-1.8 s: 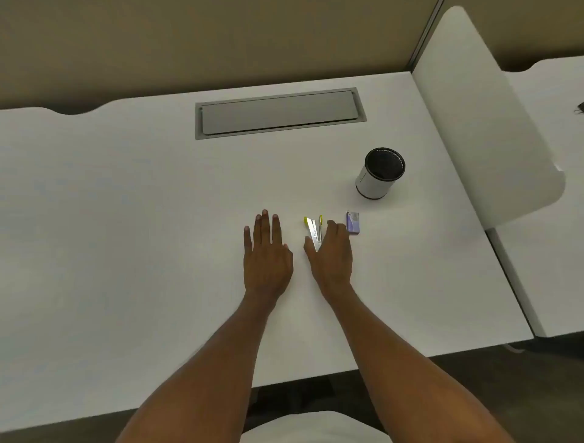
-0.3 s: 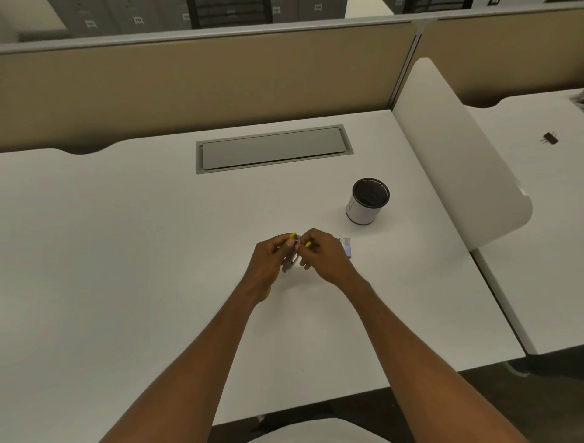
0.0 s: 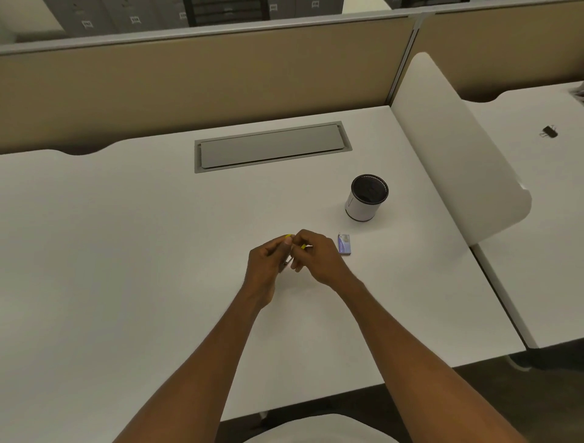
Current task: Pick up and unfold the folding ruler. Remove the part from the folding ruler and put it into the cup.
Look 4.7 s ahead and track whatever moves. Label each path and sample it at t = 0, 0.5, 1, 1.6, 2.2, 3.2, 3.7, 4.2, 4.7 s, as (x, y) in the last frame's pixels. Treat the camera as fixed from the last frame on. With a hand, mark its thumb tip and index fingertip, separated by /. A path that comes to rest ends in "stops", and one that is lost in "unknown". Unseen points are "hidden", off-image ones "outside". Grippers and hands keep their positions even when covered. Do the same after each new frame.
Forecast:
silver stapler with yellow tips (the 'folding ruler'): (291, 253) (284, 265) (290, 253) (296, 277) (298, 290) (308, 292) (306, 293) stops
left hand: (289, 240)/(298, 238) (272, 235)/(280, 235) (258, 251)/(262, 247) (295, 251)/(313, 273) (304, 255)/(314, 280) (315, 271)/(327, 276) (312, 270)/(326, 278) (313, 287)/(330, 279) (312, 288)/(328, 280)
right hand: (292, 243)/(296, 250) (300, 252)/(302, 255) (317, 259)/(315, 254) (313, 242)/(307, 236) (308, 247)/(301, 245) (312, 246)/(306, 243) (316, 249)/(307, 246) (317, 252)/(310, 249) (315, 261)/(307, 249)

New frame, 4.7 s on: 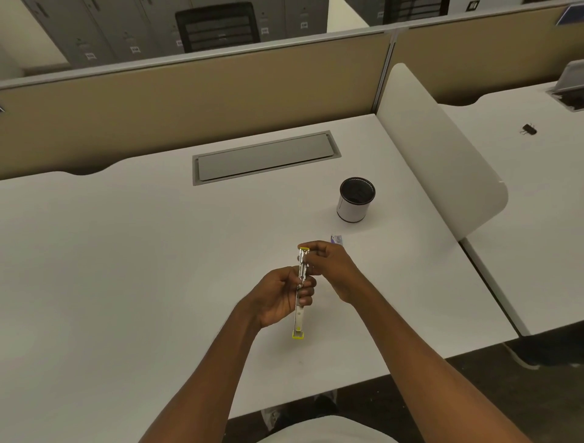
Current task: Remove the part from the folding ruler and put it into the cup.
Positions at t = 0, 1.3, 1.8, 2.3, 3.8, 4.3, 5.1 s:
silver stapler with yellow tips (the 'folding ruler'): (300, 293) (297, 294) (297, 294) (299, 292) (311, 246) (309, 244) (291, 256)
left hand: (304, 284)/(319, 275) (301, 285)/(302, 282) (301, 288)/(306, 285) (304, 283)/(307, 276) (317, 236)/(329, 234) (319, 229)/(328, 232) (287, 236)/(297, 241)
right hand: (307, 259)/(299, 249) (308, 262)/(308, 265) (305, 259)/(306, 264) (307, 263)/(309, 266) (361, 187)/(356, 186) (349, 200)/(348, 194) (293, 238)/(300, 247)

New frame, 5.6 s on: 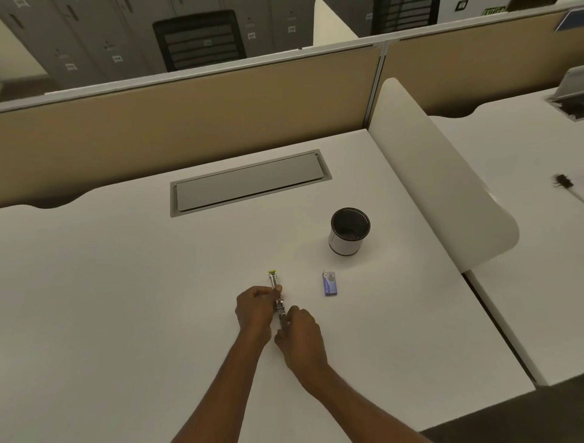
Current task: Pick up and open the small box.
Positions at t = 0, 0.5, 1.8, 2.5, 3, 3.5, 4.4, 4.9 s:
silver stapler with yellow tips (the 'folding ruler'): (279, 306) (280, 314) (274, 341) stops
small blue staple box: (329, 283) (329, 283) (286, 282) (274, 283) (277, 284) (281, 299) stops
left hand: (280, 286)/(276, 292) (283, 293)/(276, 301) (280, 278)/(282, 272) (267, 283)/(264, 289) (264, 286)/(267, 286) (275, 291)/(281, 286) stops
right hand: (281, 328)/(285, 322) (314, 307)/(318, 297) (303, 280)/(293, 262) (284, 287)/(284, 273) (294, 286)/(293, 273) (298, 287)/(292, 273) (292, 284)/(298, 285) (296, 282)/(301, 280)

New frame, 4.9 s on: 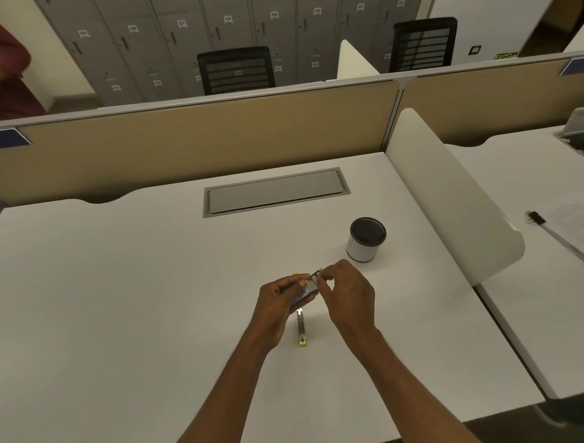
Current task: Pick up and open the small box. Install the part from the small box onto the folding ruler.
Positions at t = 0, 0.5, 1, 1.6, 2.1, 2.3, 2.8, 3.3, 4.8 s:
silver stapler with yellow tips (the 'folding ruler'): (299, 313) (299, 313) (299, 313) (299, 313) (299, 313) (299, 313) (299, 313) (299, 313) (292, 283)
small blue staple box: (307, 289) (307, 284) (308, 287) (305, 291) (302, 292) (304, 294) (333, 295) (337, 287) (337, 282)
left hand: (302, 283)/(305, 279) (301, 280)/(307, 275) (304, 281)/(310, 275) (298, 283)/(306, 276) (295, 282)/(306, 275) (298, 283)/(308, 276) (333, 306)/(331, 285) (341, 288)/(332, 270) (285, 299)/(287, 296)
right hand: (319, 273)/(323, 273) (329, 263)/(327, 263) (325, 277)/(323, 278) (322, 281)/(322, 279) (315, 284)/(313, 283) (312, 287)/(311, 284) (334, 284)/(335, 283) (357, 272)/(356, 271) (314, 289)/(314, 286)

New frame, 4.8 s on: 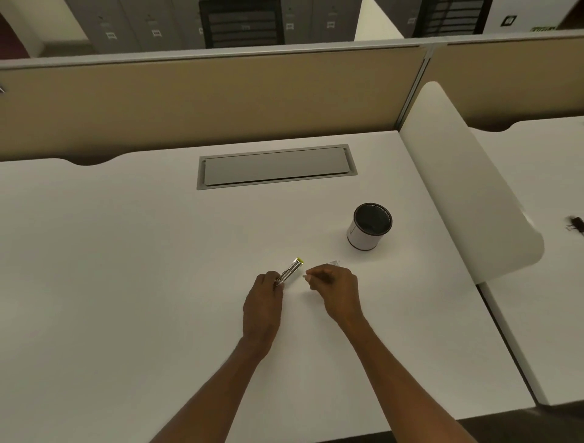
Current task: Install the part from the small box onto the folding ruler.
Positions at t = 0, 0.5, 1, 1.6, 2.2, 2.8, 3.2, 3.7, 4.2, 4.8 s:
silver stapler with yellow tips (the 'folding ruler'): (285, 276) (265, 291) (252, 298) (253, 308) (258, 312) (267, 311) (274, 315) (284, 310) (283, 312) (282, 327)
small strip of staples: (307, 278) (288, 275) (278, 281) (279, 289) (282, 291) hidden hidden hidden hidden hidden
left hand: (278, 284)/(280, 282) (275, 282)/(275, 279) (270, 286)/(270, 283) (271, 291)/(271, 289) (275, 295)/(276, 294) (278, 294)/(281, 292) (281, 298)/(286, 293) (277, 297)/(286, 293) (275, 300)/(282, 297) (283, 315)/(285, 290)
right hand: (309, 277)/(309, 274) (294, 272)/(293, 268) (289, 279)/(285, 276) (290, 286)/(286, 284) (290, 288)/(286, 286) (291, 284)/(299, 274) (293, 285)/(299, 269) (290, 280)/(304, 262) (279, 292)/(299, 261) (301, 283)/(313, 268)

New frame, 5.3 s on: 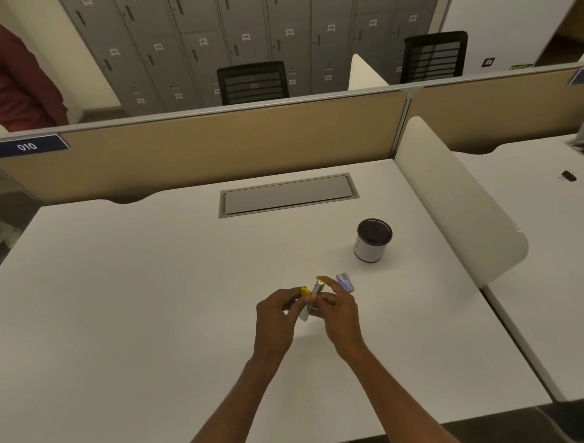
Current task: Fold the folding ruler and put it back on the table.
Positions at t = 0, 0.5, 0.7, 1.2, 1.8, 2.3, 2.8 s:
silver stapler with yellow tips (the 'folding ruler'): (309, 301) (301, 307) (303, 308) (302, 305) (307, 282) (312, 282) (313, 287)
left hand: (304, 295)/(308, 291) (305, 282)/(317, 291) (304, 284)/(313, 287) (303, 282)/(309, 284) (300, 277)/(297, 264) (304, 282)/(301, 267) (305, 290)/(301, 273)
right hand: (312, 295)/(317, 279) (310, 290)/(306, 287) (310, 289)/(306, 289) (309, 286)/(304, 284) (315, 268)/(316, 266) (319, 273)/(318, 273) (321, 283)/(315, 286)

